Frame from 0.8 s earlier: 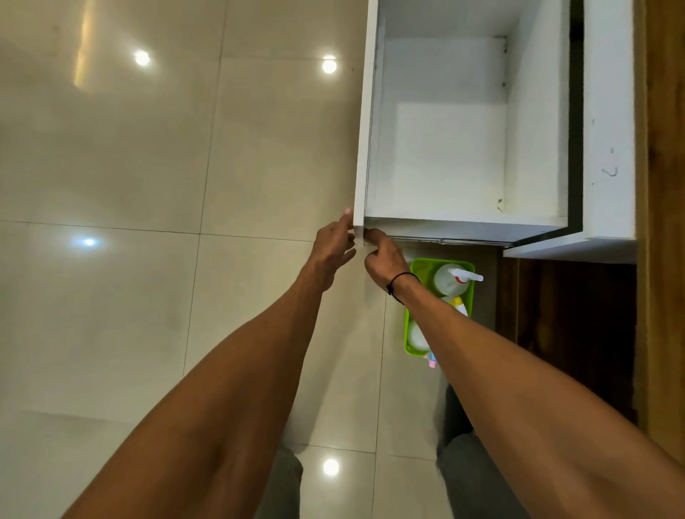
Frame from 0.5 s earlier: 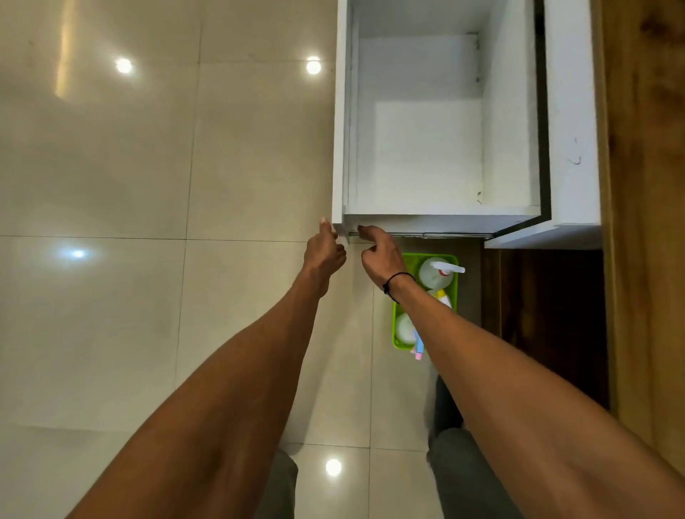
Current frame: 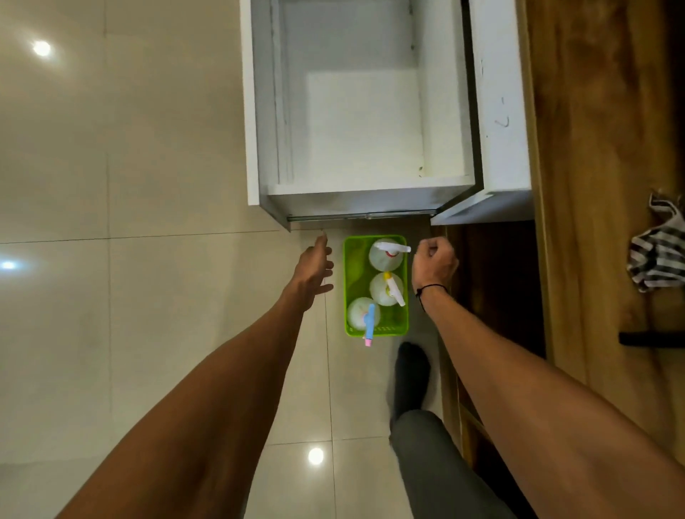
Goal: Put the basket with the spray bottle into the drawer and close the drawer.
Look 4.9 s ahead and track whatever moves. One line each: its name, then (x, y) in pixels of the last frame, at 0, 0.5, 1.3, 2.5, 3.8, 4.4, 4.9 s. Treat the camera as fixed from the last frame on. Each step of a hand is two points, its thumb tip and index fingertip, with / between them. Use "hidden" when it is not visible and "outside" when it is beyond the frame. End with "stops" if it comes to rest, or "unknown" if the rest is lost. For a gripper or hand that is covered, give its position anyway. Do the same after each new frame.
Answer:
green basket with spray bottles: (377, 286) (376, 286) (389, 293) (363, 67) (388, 75) (388, 75) hidden
white drawer: (359, 107) (359, 107) (359, 107) (359, 107) (367, 74) (405, 71) (419, 74)
left hand: (321, 235)/(334, 253) (341, 256)/(351, 267) (314, 221)/(346, 251) (309, 11)/(339, 50) (281, 96)/(280, 101) (390, 91)/(373, 96) (444, 94)/(432, 87)
right hand: (425, 245)/(420, 249) (412, 251)/(406, 258) (482, 224)/(452, 236) outside/(390, 48) (400, 180)/(388, 173) (409, 194)/(393, 207) (500, 207)/(449, 216)

